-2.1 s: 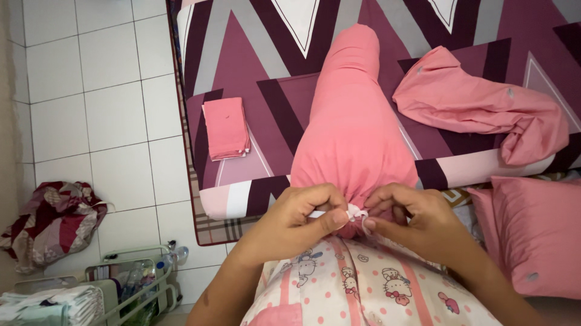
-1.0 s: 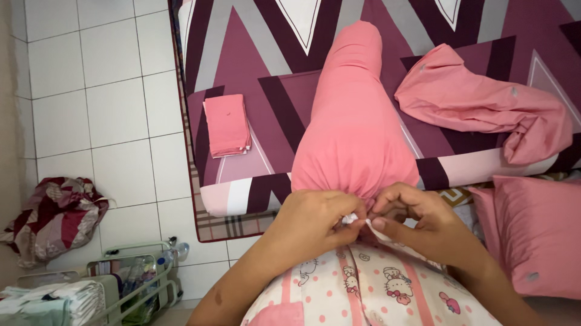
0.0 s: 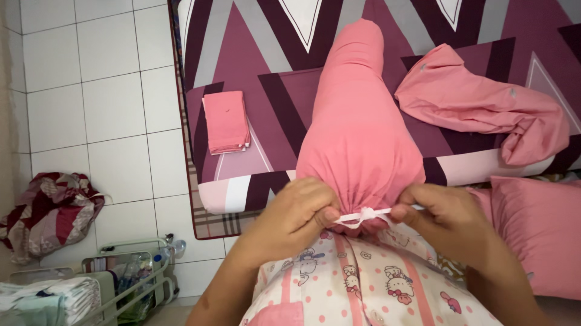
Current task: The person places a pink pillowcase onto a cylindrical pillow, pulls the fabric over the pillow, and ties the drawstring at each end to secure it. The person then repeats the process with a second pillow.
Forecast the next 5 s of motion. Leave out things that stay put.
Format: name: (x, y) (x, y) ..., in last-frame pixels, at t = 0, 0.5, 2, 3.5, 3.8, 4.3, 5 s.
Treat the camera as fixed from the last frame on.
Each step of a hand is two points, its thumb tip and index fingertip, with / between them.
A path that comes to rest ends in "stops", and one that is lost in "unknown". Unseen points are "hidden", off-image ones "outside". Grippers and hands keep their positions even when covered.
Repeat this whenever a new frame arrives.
left hand: (339, 213)/(328, 213) (328, 217)/(294, 224) (354, 238)/(339, 223) (390, 175)/(383, 188) (379, 215)/(377, 176) (357, 218)/(354, 210) (357, 212)/(354, 211)
right hand: (394, 211)/(401, 215) (416, 194)/(436, 212) (395, 211)/(396, 214) (385, 199)/(365, 199) (381, 203)/(377, 200) (376, 201)/(382, 183) (375, 210)/(374, 205)

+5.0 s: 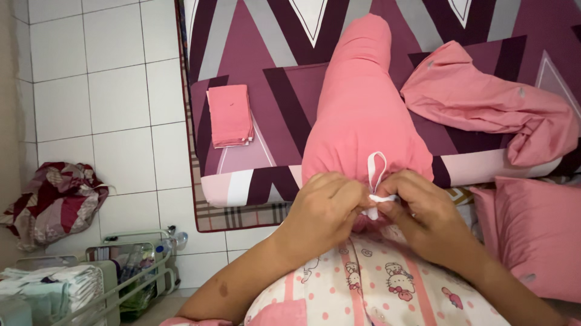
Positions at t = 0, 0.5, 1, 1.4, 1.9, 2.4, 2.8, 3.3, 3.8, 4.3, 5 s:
pink bolster pillow with drawstring: (362, 120) (364, 122) (363, 123) (362, 120) (354, 120) (356, 121) (361, 120) (367, 112) (351, 49) outside outside
left hand: (362, 206)/(360, 206) (372, 201)/(361, 189) (367, 196)/(357, 190) (364, 196)/(352, 192) (362, 202)/(355, 194) (360, 200)/(350, 185) (344, 193)/(342, 175) (307, 168)/(294, 140) (298, 172)/(313, 128) (275, 102)/(291, 68) (333, 154)/(344, 150)
right hand: (380, 206)/(380, 201) (381, 201)/(378, 197) (377, 209)/(376, 191) (377, 206)/(377, 186) (376, 208)/(382, 200) (368, 205)/(376, 195) (381, 203)/(386, 196) (413, 180)/(425, 143) (386, 141)/(367, 118) (345, 69)/(350, 48) (379, 147)/(375, 143)

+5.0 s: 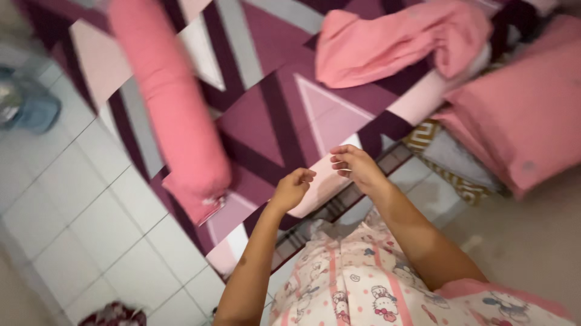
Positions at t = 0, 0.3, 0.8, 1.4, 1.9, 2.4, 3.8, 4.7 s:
white foam pillow: hidden hidden (476, 80) (436, 70) (409, 118) (327, 165) (371, 105) (357, 142)
pink pillowcase with leaf print: (522, 113) (522, 113) (522, 113) (431, 70) (405, 114) (327, 158) (373, 95) (370, 92)
left hand: (305, 183)/(312, 173) (366, 174)/(370, 168) (376, 186)/(379, 180) (356, 195)/(358, 181) (306, 168)/(287, 162) (232, 182)/(251, 164) (312, 176)/(296, 161) (304, 186)/(312, 180)
right hand: (340, 155)/(334, 153) (403, 159)/(398, 155) (449, 164)/(449, 163) (439, 151)/(431, 152) outside (471, 154)/(478, 176) (319, 174)/(309, 151) (331, 173)/(319, 168)

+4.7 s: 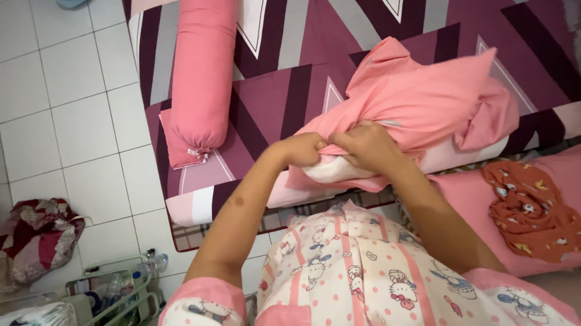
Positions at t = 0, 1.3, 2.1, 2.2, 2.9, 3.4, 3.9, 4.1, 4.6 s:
white foam pillow: (372, 145) (364, 165) (373, 169) (369, 166) (388, 147) (384, 135) (376, 173) (373, 137) (379, 105)
pink pillowcase with leaf print: (399, 113) (315, 137) (289, 143) (292, 126) (323, 124) (327, 105) (324, 139) (307, 177) (303, 159)
left hand: (311, 158)/(320, 156) (360, 143)/(364, 135) (340, 148)/(345, 137) (316, 135)/(315, 112) (326, 131)/(329, 130) (299, 106)/(299, 95) (290, 154)/(283, 150) (278, 131)/(273, 125) (294, 155)/(280, 133)
right hand: (344, 151)/(335, 141) (417, 136)/(414, 108) (374, 143)/(364, 143) (374, 137)/(365, 137) (327, 178)/(331, 132) (365, 157)/(370, 152) (403, 184)/(408, 174) (388, 150)/(390, 131) (297, 128)/(311, 102)

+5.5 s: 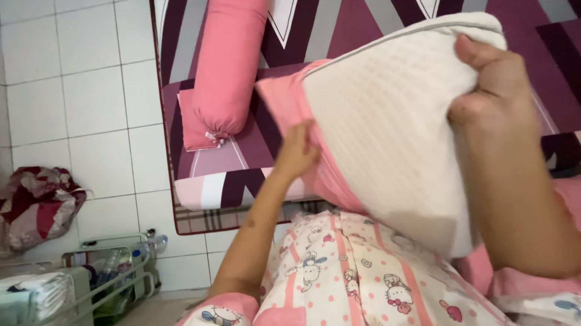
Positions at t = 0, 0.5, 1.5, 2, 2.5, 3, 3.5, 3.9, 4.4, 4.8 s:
white foam pillow: (399, 131) (391, 137) (367, 72) (412, 105) (404, 100) (384, 118) (438, 104) (471, 106) (389, 98) (341, 126)
pink pillowcase with leaf print: (304, 136) (326, 129) (326, 160) (322, 188) (290, 175) (269, 177) (313, 202) (280, 122) (302, 70) (302, 70)
left hand: (316, 145)/(311, 119) (333, 194)/(330, 173) (323, 163)/(312, 145) (285, 174)/(274, 163) (271, 149)/(266, 149) (314, 165)/(309, 161) (291, 214)/(271, 215) (281, 59)/(288, 61) (271, 94)/(289, 90) (278, 144)/(277, 145)
right hand: (465, 44)/(460, 27) (449, 64)/(446, 62) (337, 132)/(355, 124) (431, 102)/(473, 95) (508, 57)/(543, 14) (312, 161)/(305, 140) (424, 102)/(420, 88) (480, 87)/(483, 68) (445, 89)/(444, 72) (379, 111)/(386, 99)

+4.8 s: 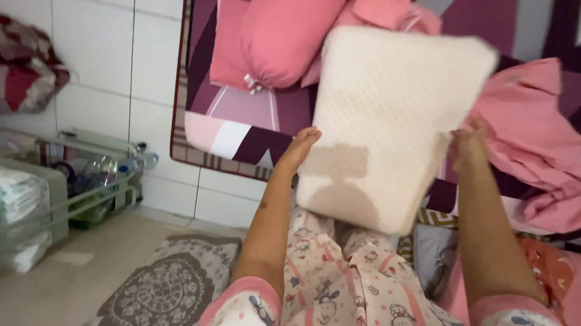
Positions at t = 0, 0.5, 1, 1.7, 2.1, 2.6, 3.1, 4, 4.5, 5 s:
white foam pillow: (390, 127) (402, 126) (382, 143) stops
pink pillowcase with white lining: (228, 50) (228, 50) (232, 77) (270, 114) (277, 138) (296, 136) (320, 159) (372, 186) (379, 194) (363, 182)
left hand: (319, 132)/(315, 130) (260, 104)/(264, 111) (258, 118)/(258, 119) (264, 132)/(254, 142) (275, 135)/(265, 135) (300, 150)/(292, 133) (280, 128)/(288, 131) (375, 152)/(375, 151) (381, 181)/(379, 164) (368, 158)/(366, 159)
right hand: (449, 134)/(461, 121) (331, 162)/(332, 138) (330, 156)/(328, 146) (294, 150)/(294, 126) (290, 140)/(289, 140) (311, 129)/(307, 128) (373, 143)/(371, 146) (382, 164)/(389, 154) (405, 160)/(410, 152) (403, 164)/(409, 136)

